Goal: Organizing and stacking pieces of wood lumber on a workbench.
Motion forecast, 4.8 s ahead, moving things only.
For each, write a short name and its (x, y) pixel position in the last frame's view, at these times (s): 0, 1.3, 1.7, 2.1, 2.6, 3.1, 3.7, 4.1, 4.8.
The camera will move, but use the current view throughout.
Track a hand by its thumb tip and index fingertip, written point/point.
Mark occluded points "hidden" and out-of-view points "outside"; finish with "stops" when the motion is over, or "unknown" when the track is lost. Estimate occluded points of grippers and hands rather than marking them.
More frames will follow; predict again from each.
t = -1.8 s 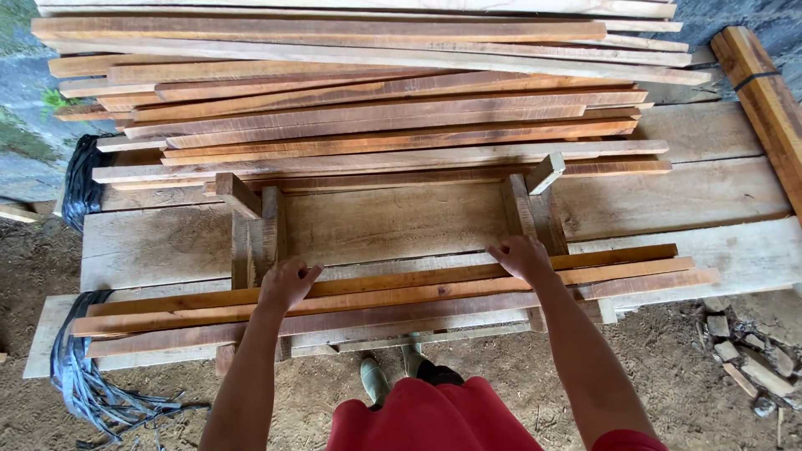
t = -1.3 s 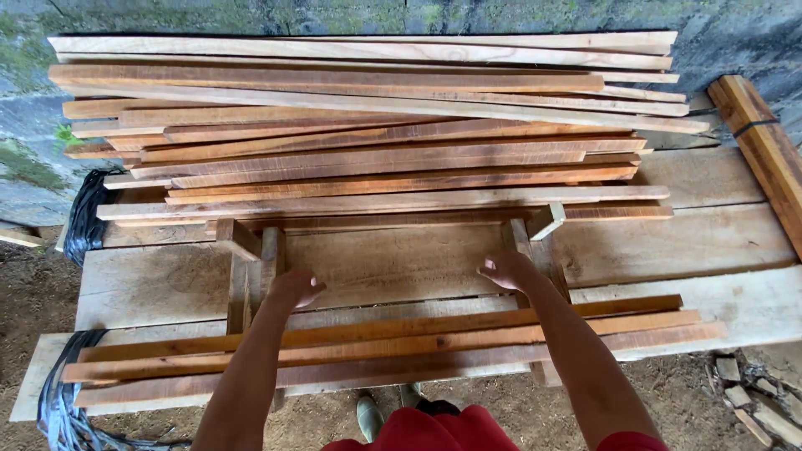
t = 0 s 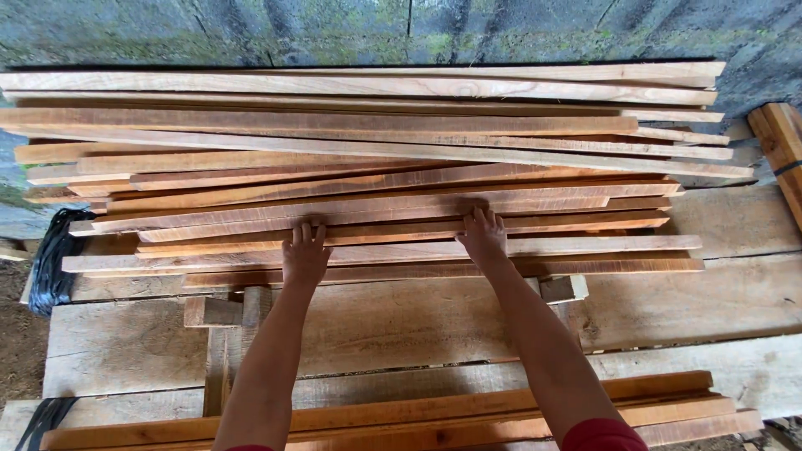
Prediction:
long orange-brown wooden slat: (401, 231) (394, 276) (399, 309) (394, 413) (396, 427) (397, 442) (396, 426) (395, 446) (398, 441)
left hand: (329, 251)/(320, 229) (297, 293)/(288, 277) (290, 330)/(285, 323) (319, 434)/(285, 415) (324, 435)/(308, 434) outside/(313, 441) (316, 441)/(299, 426) outside/(305, 443) (386, 445)/(375, 441)
right hand: (458, 239)/(466, 219) (487, 277)/(498, 258) (494, 315)/(508, 295) (483, 409)/(504, 381) (478, 421)/(480, 409) (487, 428)/(485, 419) (501, 429)/(510, 405) (503, 426)/(506, 417) (440, 440)/(439, 425)

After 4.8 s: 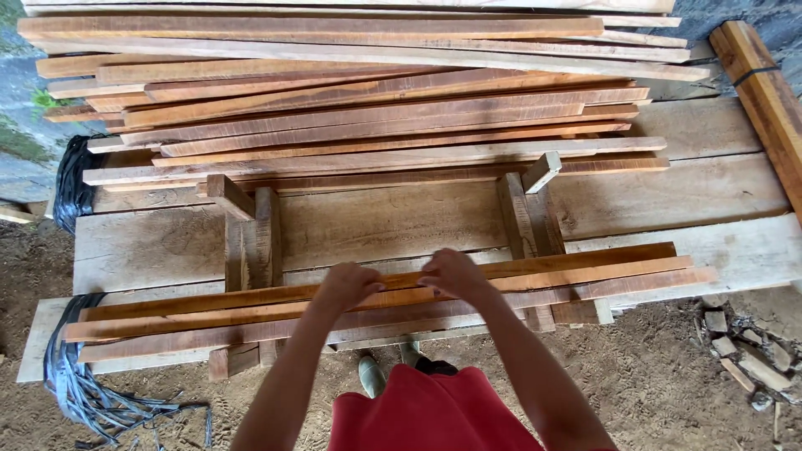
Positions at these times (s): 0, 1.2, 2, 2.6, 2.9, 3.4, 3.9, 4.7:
left hand: (379, 285)/(371, 287) (322, 292)/(316, 284) (319, 288)/(321, 282) (326, 298)/(326, 290) (327, 295)/(319, 281) (326, 296)/(317, 282) (315, 287)/(314, 285) (297, 273)/(294, 290)
right hand: (423, 282)/(423, 276) (471, 281)/(473, 266) (461, 274)/(465, 263) (453, 281)/(456, 273) (453, 281)/(461, 269) (456, 281)/(461, 268) (477, 272)/(486, 271) (493, 252)/(500, 257)

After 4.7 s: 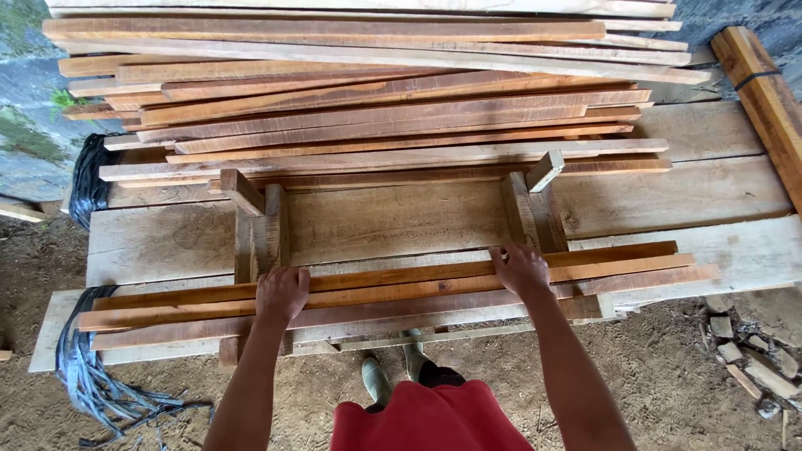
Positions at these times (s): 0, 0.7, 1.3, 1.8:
left hand: (302, 269)/(299, 286) (323, 219)/(318, 226) (317, 123)/(312, 104) (324, 115)/(317, 94)
right hand: (495, 250)/(502, 256) (471, 200)/(482, 202) (457, 110)/(459, 91) (451, 77)/(460, 75)

